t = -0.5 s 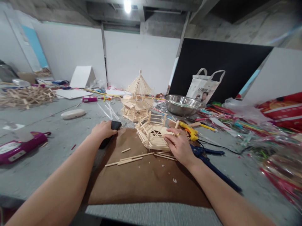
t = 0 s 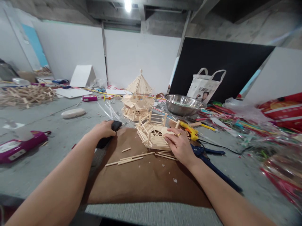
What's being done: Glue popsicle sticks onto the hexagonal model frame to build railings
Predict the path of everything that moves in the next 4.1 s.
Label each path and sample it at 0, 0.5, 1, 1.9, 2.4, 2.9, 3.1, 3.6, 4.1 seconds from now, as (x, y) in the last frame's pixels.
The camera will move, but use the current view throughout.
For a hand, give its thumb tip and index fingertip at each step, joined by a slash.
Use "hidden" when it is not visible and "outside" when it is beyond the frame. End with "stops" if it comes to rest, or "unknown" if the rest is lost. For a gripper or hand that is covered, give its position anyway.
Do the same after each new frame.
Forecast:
black smartphone: (109, 133) (110, 130) (112, 121) (112, 124) (110, 130) (109, 133) stops
left hand: (114, 133)/(114, 124) (117, 129)/(112, 120) (120, 124)/(113, 104) (119, 125)/(110, 104) (116, 129)/(110, 111) (140, 132)/(139, 123) (147, 139)/(148, 126) (153, 140)/(153, 132) (151, 138)/(150, 137)
right hand: (166, 138)/(164, 136) (166, 139)/(164, 137) (167, 138)/(164, 137) (167, 138)/(164, 136) (166, 138)/(163, 136) (168, 141)/(168, 128) (171, 140)/(172, 127) (167, 138)/(165, 132) (165, 137)/(163, 138)

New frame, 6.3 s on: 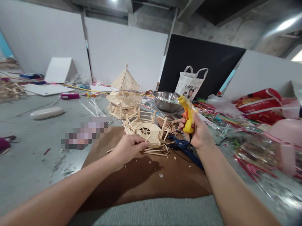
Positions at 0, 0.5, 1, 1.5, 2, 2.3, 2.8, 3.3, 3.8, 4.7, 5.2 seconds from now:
yellow hot glue gun: (187, 111) (183, 123) (176, 129) (176, 129) (175, 129) (175, 130) (175, 130) (175, 130) (176, 129) (169, 133) (169, 133)
thin wooden stick: (143, 142) (141, 135) (142, 133) (142, 134) (142, 134) (141, 134) (140, 136) (141, 136) (141, 134) (130, 125) (131, 126)
left hand: (149, 143)/(147, 150) (144, 137)/(144, 141) (143, 137)/(142, 140) (142, 138)/(142, 140) (142, 137)/(141, 140) (142, 138)/(141, 140) (142, 138)/(140, 141) (142, 138)/(140, 141) (142, 138)/(141, 141) (128, 119)/(132, 122) (127, 121)/(133, 122)
right hand: (191, 114)/(187, 117) (179, 131)/(176, 129) (175, 134)/(174, 136) (174, 135)/(173, 138) (173, 136)/(173, 137) (171, 136)/(173, 137) (171, 136)/(174, 138) (172, 136)/(174, 137) (173, 136)/(174, 137) (166, 141)/(168, 143) (163, 142)/(167, 145)

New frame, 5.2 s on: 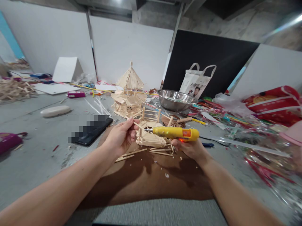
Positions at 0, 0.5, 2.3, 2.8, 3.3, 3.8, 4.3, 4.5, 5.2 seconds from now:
yellow hot glue gun: (176, 133) hidden (177, 133) (178, 132) (178, 132) (201, 114) (182, 121) (179, 124) (181, 125)
thin wooden stick: (137, 125) (137, 125) (137, 124) (137, 123) (137, 124) (138, 124) (149, 133) (150, 132) (151, 138)
left hand: (132, 119)/(139, 121) (133, 120)/(139, 121) (133, 119)/(140, 121) (133, 119)/(139, 120) (133, 118)/(139, 120) (134, 119)/(139, 120) (148, 133)/(154, 134) (150, 135)/(155, 137) (152, 135)/(154, 142)

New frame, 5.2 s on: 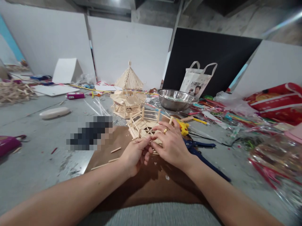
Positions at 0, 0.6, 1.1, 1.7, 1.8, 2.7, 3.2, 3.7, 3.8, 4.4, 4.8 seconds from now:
thin wooden stick: (150, 139) (146, 132) (146, 134) (146, 134) (146, 134) (151, 134) (154, 135) stops
left hand: (151, 136)/(153, 144) (135, 126)/(136, 125) (135, 125)/(140, 124) (136, 126)/(141, 126) (136, 126)/(141, 127) (148, 137)/(149, 135) (150, 134)/(148, 136) stops
right hand: (153, 141)/(152, 141) (155, 137)/(156, 138) (154, 135)/(154, 137) (154, 135)/(154, 136) (154, 135)/(154, 137) (154, 135)/(152, 135) (166, 126)/(162, 126) (167, 133)/(163, 132) (166, 136)/(164, 132) (163, 138)/(163, 133) (161, 136)/(163, 133)

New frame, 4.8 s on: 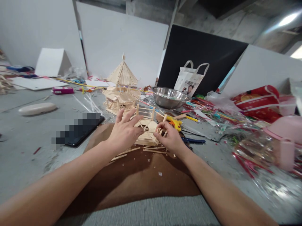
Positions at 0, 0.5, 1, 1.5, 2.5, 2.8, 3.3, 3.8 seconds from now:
left hand: (143, 131)/(142, 133) (148, 132)/(148, 134) (147, 132)/(148, 136) (147, 131)/(147, 135) (147, 131)/(147, 135) (146, 131)/(148, 135) (148, 132)/(149, 130) (120, 113)/(122, 115)

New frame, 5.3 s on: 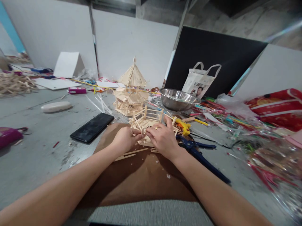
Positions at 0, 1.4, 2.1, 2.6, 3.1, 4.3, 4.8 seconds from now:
thin wooden stick: (145, 134) (146, 134) (156, 133) (155, 134) (156, 134) (163, 136) (163, 136)
left hand: (144, 135)/(140, 141) (145, 136)/(142, 139) (142, 137)/(140, 142) (142, 136)/(140, 142) (148, 135)/(143, 134) (158, 136)/(163, 134) (160, 136)/(162, 134)
right hand: (148, 132)/(146, 132) (147, 133)/(147, 132) (168, 139)/(167, 131) (167, 138)/(166, 134) (166, 139)/(165, 132) (167, 138)/(165, 139) (166, 139)/(164, 138)

